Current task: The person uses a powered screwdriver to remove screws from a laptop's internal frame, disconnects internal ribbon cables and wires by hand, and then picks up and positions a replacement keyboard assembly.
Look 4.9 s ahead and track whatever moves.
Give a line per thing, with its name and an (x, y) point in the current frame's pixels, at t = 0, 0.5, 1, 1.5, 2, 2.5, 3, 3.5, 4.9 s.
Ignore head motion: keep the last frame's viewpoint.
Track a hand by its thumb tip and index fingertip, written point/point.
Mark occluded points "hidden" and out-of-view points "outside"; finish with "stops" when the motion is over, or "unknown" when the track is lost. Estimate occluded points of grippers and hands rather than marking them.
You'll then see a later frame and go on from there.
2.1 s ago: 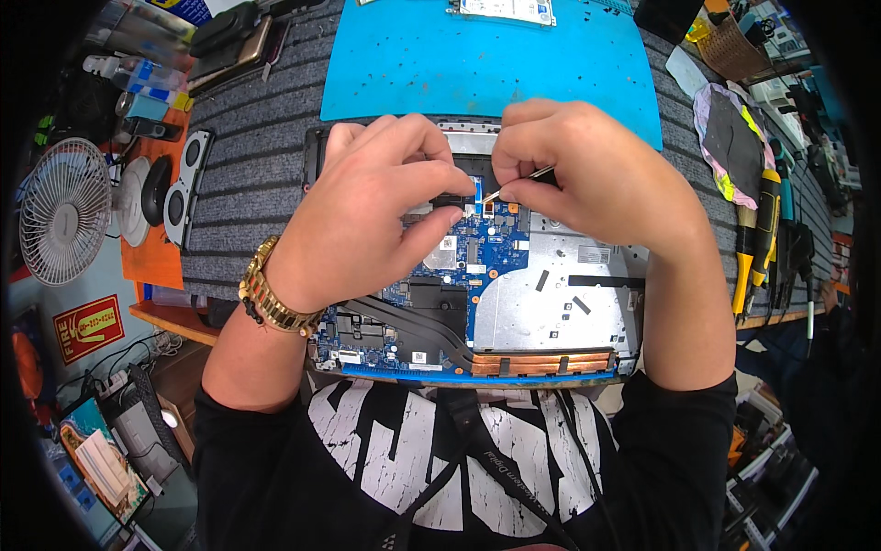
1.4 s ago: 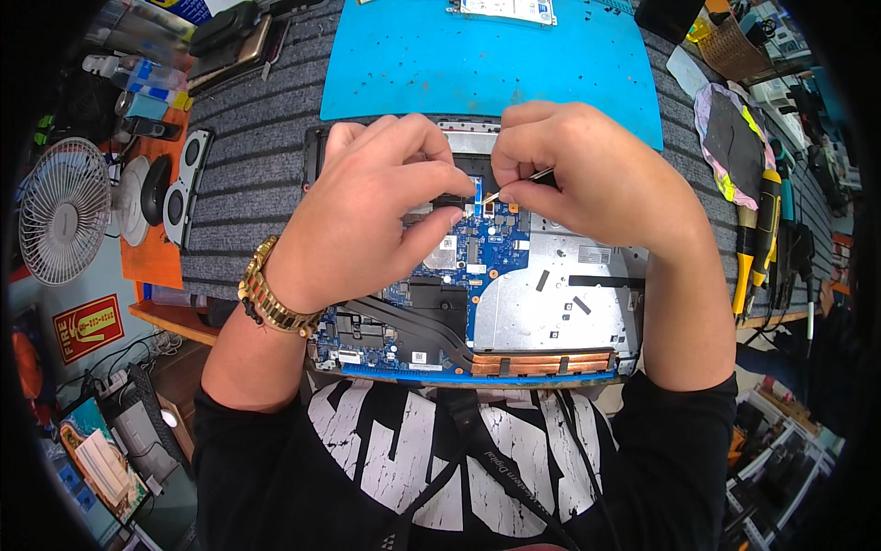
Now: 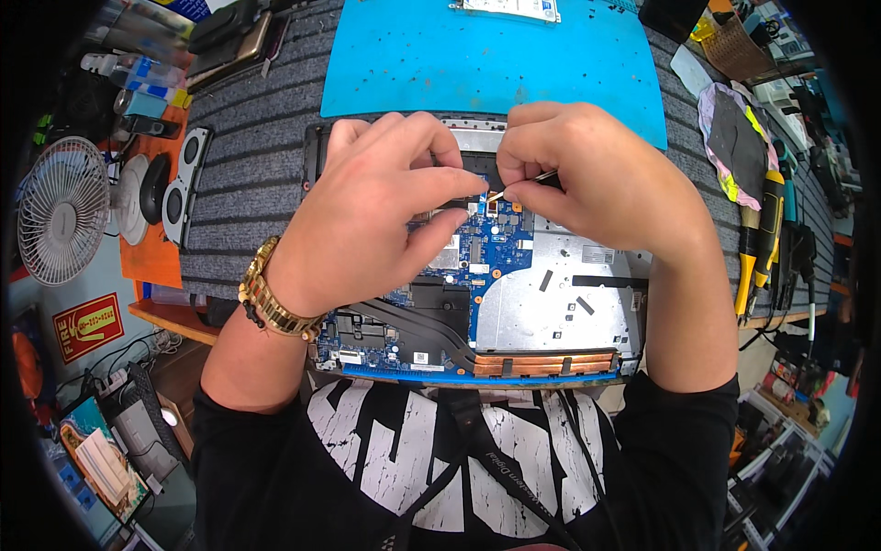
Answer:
left hand: (448, 215)/(468, 199) (443, 217)/(469, 191) (464, 210)/(466, 194) (432, 193)/(448, 179) (435, 206)/(457, 189) (436, 208)/(456, 192) (443, 209)/(459, 199) unknown
right hand: (523, 190)/(524, 179) (522, 183)/(531, 170) (482, 137)/(493, 129) (535, 184)/(551, 179) (534, 193)/(546, 186) (533, 196)/(547, 189) (535, 198)/(546, 186) (538, 199)/(546, 188) (536, 196)/(538, 182)

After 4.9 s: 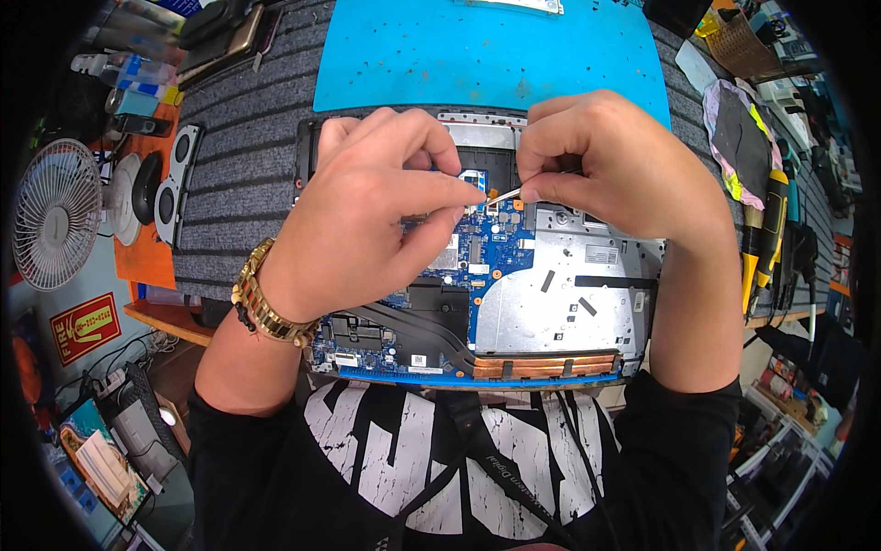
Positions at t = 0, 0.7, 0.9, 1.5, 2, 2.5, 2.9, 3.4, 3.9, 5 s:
metal tweezers: (522, 190) (521, 191) (525, 188) (525, 189) (526, 191) (526, 190) (529, 188) (529, 187) (536, 185) (542, 187)
left hand: (441, 211)/(462, 206) (437, 215)/(464, 203) (440, 214)/(464, 203) (456, 215)/(460, 215) (457, 213)/(461, 215) (456, 214)/(460, 210) (461, 210)/(461, 205) (462, 206)/(459, 202) (418, 132)/(408, 130) (324, 120)/(310, 112)
right hand: (537, 192)/(539, 179) (536, 195)/(541, 178) (542, 197)/(548, 178) (538, 197)/(550, 182) (539, 200)/(555, 181) (538, 199)/(553, 180) (543, 194)/(555, 179) (543, 191)/(556, 176) (551, 191)/(567, 175) (549, 186)/(565, 176)

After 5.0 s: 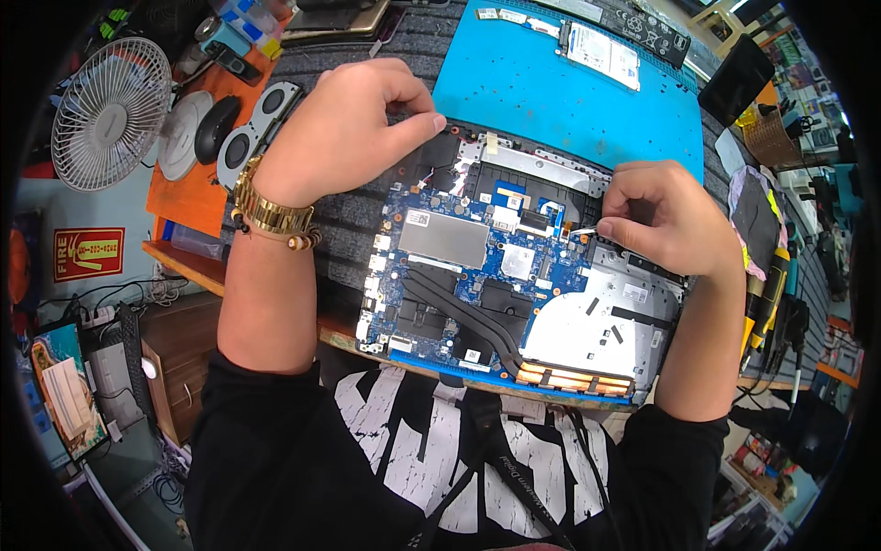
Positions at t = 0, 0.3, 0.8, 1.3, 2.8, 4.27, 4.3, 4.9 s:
opened laptop with blue motherboard: (523, 267) (523, 267) (523, 267) (523, 270) (554, 231) (600, 289) (600, 285) (603, 274)
metal tweezers: (597, 230) (598, 228) (623, 158) (623, 170) (724, 256) (555, 357) (541, 353) (481, 252)
left hand: (435, 123)/(419, 111) (421, 155)/(414, 143) (421, 185)/(414, 171) (418, 127)/(406, 114) (408, 142)/(404, 116) (400, 215)/(384, 148) (401, 215)/(385, 148) (411, 199)/(398, 129)
right hand: (604, 230)/(616, 224) (603, 229)/(617, 223) (613, 180)/(622, 162) (610, 188)/(622, 169) (692, 250)/(704, 233) (582, 390)/(566, 357) (569, 381)/(553, 346) (505, 288)/(521, 255)

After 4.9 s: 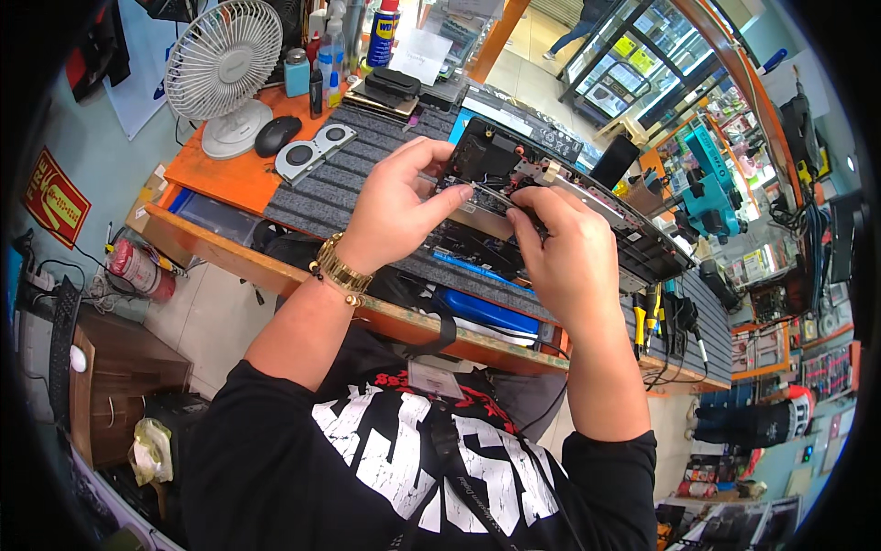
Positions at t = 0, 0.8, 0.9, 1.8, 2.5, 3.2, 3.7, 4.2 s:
metal tweezers: (505, 201) (508, 196) (508, 197) (507, 195) (513, 202) (507, 219) (514, 227) (526, 247)
left hand: (462, 191)/(465, 160) (463, 193)/(466, 163) (463, 194)/(466, 163) (465, 191)/(464, 160) (470, 184)/(466, 162) (474, 182)/(474, 156) (478, 183)/(477, 157) (498, 201)/(496, 172)
right hand: (515, 213)/(519, 203) (522, 208)/(523, 202) (523, 208)/(524, 202) (521, 206)/(522, 199) (526, 212)/(530, 212) (507, 232)/(506, 210) (510, 237)/(509, 210) (525, 260)/(520, 235)

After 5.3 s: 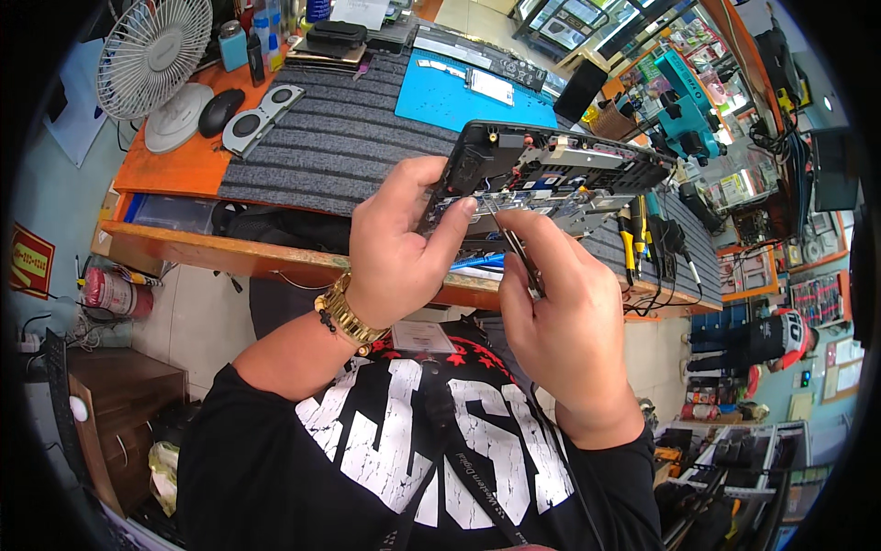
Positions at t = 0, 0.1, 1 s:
metal tweezers: (518, 251) (516, 250) (518, 270)

